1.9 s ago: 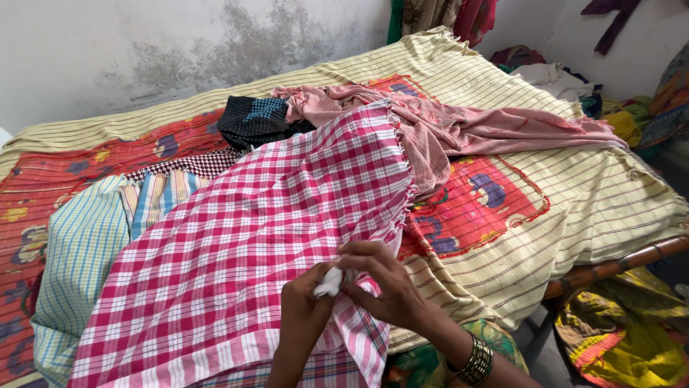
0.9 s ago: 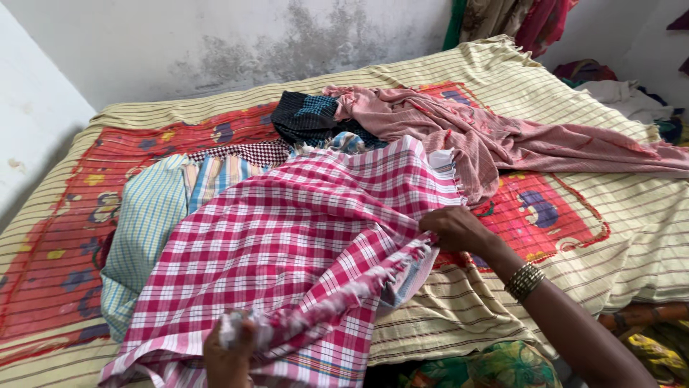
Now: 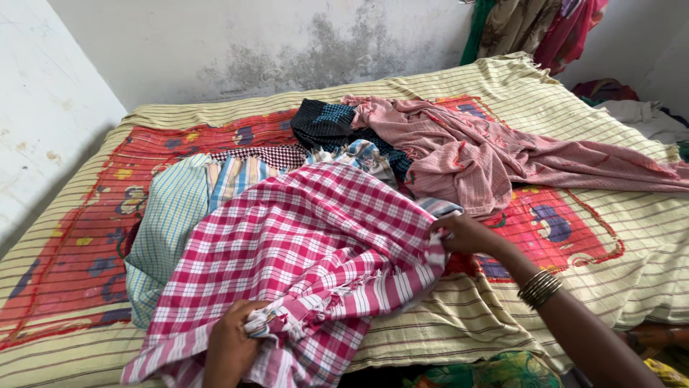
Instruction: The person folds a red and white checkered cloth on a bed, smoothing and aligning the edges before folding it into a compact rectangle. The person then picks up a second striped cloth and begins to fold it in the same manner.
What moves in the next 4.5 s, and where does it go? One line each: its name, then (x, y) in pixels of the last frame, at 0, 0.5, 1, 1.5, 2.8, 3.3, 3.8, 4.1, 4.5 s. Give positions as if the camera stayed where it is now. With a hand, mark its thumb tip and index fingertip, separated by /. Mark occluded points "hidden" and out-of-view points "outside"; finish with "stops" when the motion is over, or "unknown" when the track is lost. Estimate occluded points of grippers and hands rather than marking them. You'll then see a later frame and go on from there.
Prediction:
red and white checkered cloth: (296, 264) (285, 267) (306, 269) (305, 101) (322, 239) (328, 240) (332, 238) (351, 238) (362, 231)
left hand: (265, 330)/(269, 303) (238, 342)/(248, 307) (165, 241)/(167, 226) (46, 95)/(40, 69) (198, 170)/(179, 163) (174, 296)/(165, 297) (158, 298)/(153, 305) (141, 310)/(139, 318) (181, 311)/(167, 296)
right hand: (440, 245)/(427, 228) (392, 244)/(396, 234) (473, 140)/(477, 130) (549, 83)/(572, 65) (412, 150)/(417, 131) (478, 259)/(491, 252) (494, 256)/(490, 263) (551, 234)/(542, 239) (519, 253)/(547, 241)

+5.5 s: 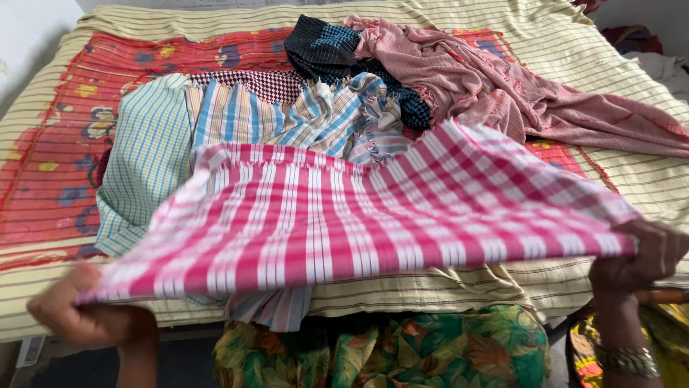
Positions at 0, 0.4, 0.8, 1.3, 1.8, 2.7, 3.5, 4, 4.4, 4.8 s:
red and white checkered cloth: (366, 221) (337, 230) (334, 189) (335, 193) (332, 193) (336, 190) (338, 185) (346, 195) (354, 197) (367, 194)
left hand: (95, 284)/(90, 277) (141, 263)/(148, 255) (137, 139)/(151, 137) (361, 196)/(349, 173) (378, 236)/(387, 203) (372, 221)/(379, 213) (366, 216)/(371, 209) (369, 226)/(377, 220) (388, 248)/(384, 214) (331, 194)/(322, 181)
right hand: (609, 230)/(610, 229) (560, 227)/(560, 217) (533, 130)/(536, 127) (420, 197)/(421, 170) (503, 196)/(505, 205) (503, 201)/(503, 207) (511, 193)/(500, 196) (563, 179)/(552, 193) (470, 185)/(485, 170) (386, 208)/(404, 180)

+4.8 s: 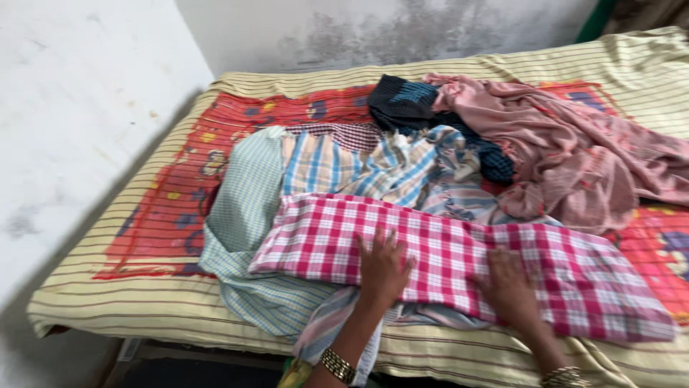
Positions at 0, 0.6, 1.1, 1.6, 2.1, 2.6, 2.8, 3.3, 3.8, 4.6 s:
red and white checkered cloth: (447, 259) (449, 265) (423, 258) (420, 253) (427, 249) (420, 252) (416, 253) (422, 252) (421, 251) (426, 255)
left hand: (411, 257)/(402, 242) (281, 238)/(269, 236) (269, 226)/(264, 226) (262, 227)/(261, 226) (266, 229)/(256, 230) (281, 244)/(273, 258) (269, 240)/(258, 250) (277, 225)/(267, 227) (501, 327)/(497, 284) (520, 338)/(502, 295)
right hand: (469, 277)/(490, 248) (327, 207)/(335, 204) (303, 197)/(305, 198) (301, 194)/(314, 200) (307, 177)/(319, 170) (335, 232)/(344, 201) (447, 251)/(455, 241) (638, 330)/(673, 335) (625, 324)/(641, 330) (623, 307)/(647, 305)

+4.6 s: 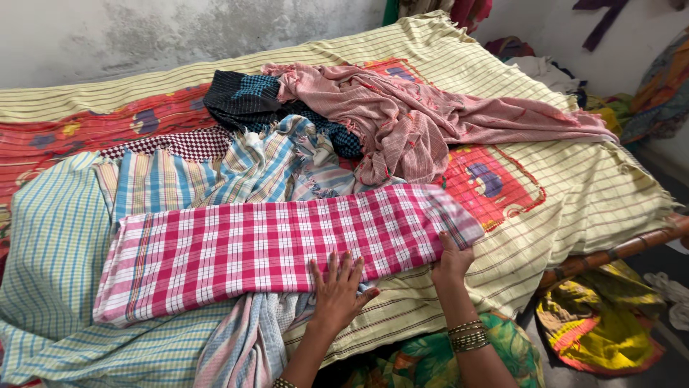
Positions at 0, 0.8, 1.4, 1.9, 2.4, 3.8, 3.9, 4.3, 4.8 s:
red and white checkered cloth: (291, 246) (256, 250) (289, 243) (290, 243) (296, 240) (307, 232) (309, 232) (310, 225) (297, 233)
left hand: (379, 291)/(361, 258) (342, 245)/(320, 223) (380, 255)/(365, 229) (388, 195)/(375, 184) (402, 237)/(399, 236) (435, 193)/(433, 185) (441, 185)/(438, 176) (448, 201)/(448, 193) (429, 183)/(415, 181)
right hand: (442, 234)/(455, 227) (377, 271)/(351, 236) (458, 221)/(483, 214) (457, 210)/(466, 192) (428, 215)/(414, 197) (456, 250)/(451, 236) (455, 250)/(451, 237) (454, 215)/(474, 191) (432, 268)/(447, 250)

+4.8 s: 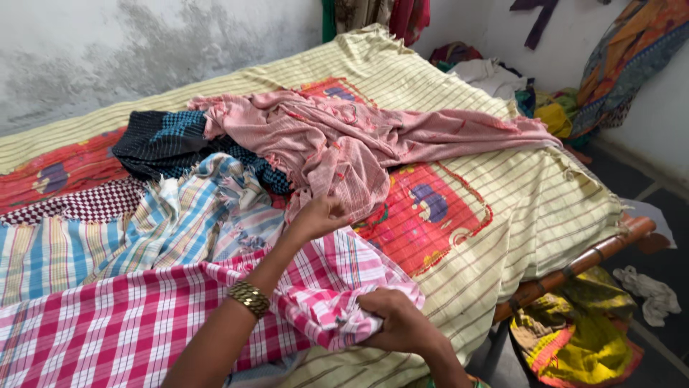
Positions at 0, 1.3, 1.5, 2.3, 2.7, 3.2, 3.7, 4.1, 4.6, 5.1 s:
red and white checkered cloth: (188, 318) (197, 314) (196, 314) (201, 304) (200, 306) (212, 301) (202, 320) stops
left hand: (358, 224)/(345, 221) (358, 248)/(362, 236) (364, 247)/(370, 239) (353, 228)/(345, 216) (380, 217)/(381, 210) (343, 212)/(333, 187) (265, 378)/(235, 318) (226, 339)/(183, 316) (240, 333)/(206, 308) (256, 324)/(216, 302)
right hand: (360, 338)/(375, 315) (356, 326)/(372, 310) (363, 285)/(376, 267) (354, 324)/(365, 310) (364, 293)/(381, 277) (385, 229)/(412, 210) (320, 277)/(341, 236) (337, 262)/(363, 235) (242, 316)/(257, 269) (312, 271)/(333, 237)

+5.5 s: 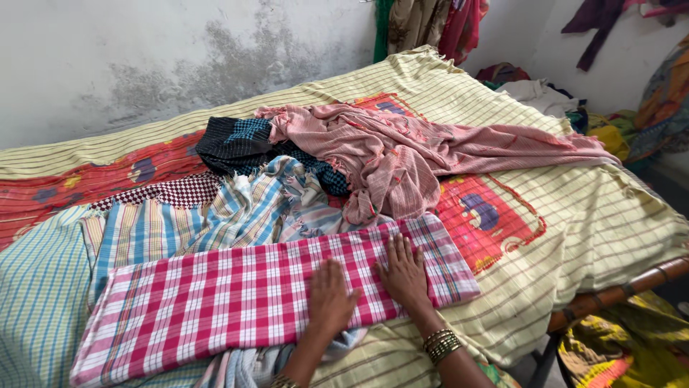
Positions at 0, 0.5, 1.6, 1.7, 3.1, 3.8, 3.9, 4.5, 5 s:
red and white checkered cloth: (280, 291) (280, 291) (280, 291) (280, 291) (285, 295) (279, 298) (280, 298) (281, 301) (265, 301)
left hand: (359, 288)/(336, 263) (342, 269)/(325, 248) (321, 309)/(301, 286) (321, 309)/(300, 285) (386, 258)/(371, 242) (392, 264)/(376, 244) (396, 265)/(379, 244) (409, 279)/(399, 259) (345, 288)/(370, 283)
right hand: (377, 262)/(394, 236) (371, 267)/(383, 241) (350, 278)/(360, 246) (355, 273)/(364, 242) (452, 297)/(477, 279) (463, 294)/(464, 292) (457, 291)/(459, 289) (438, 269)/(432, 265) (401, 275)/(413, 253)

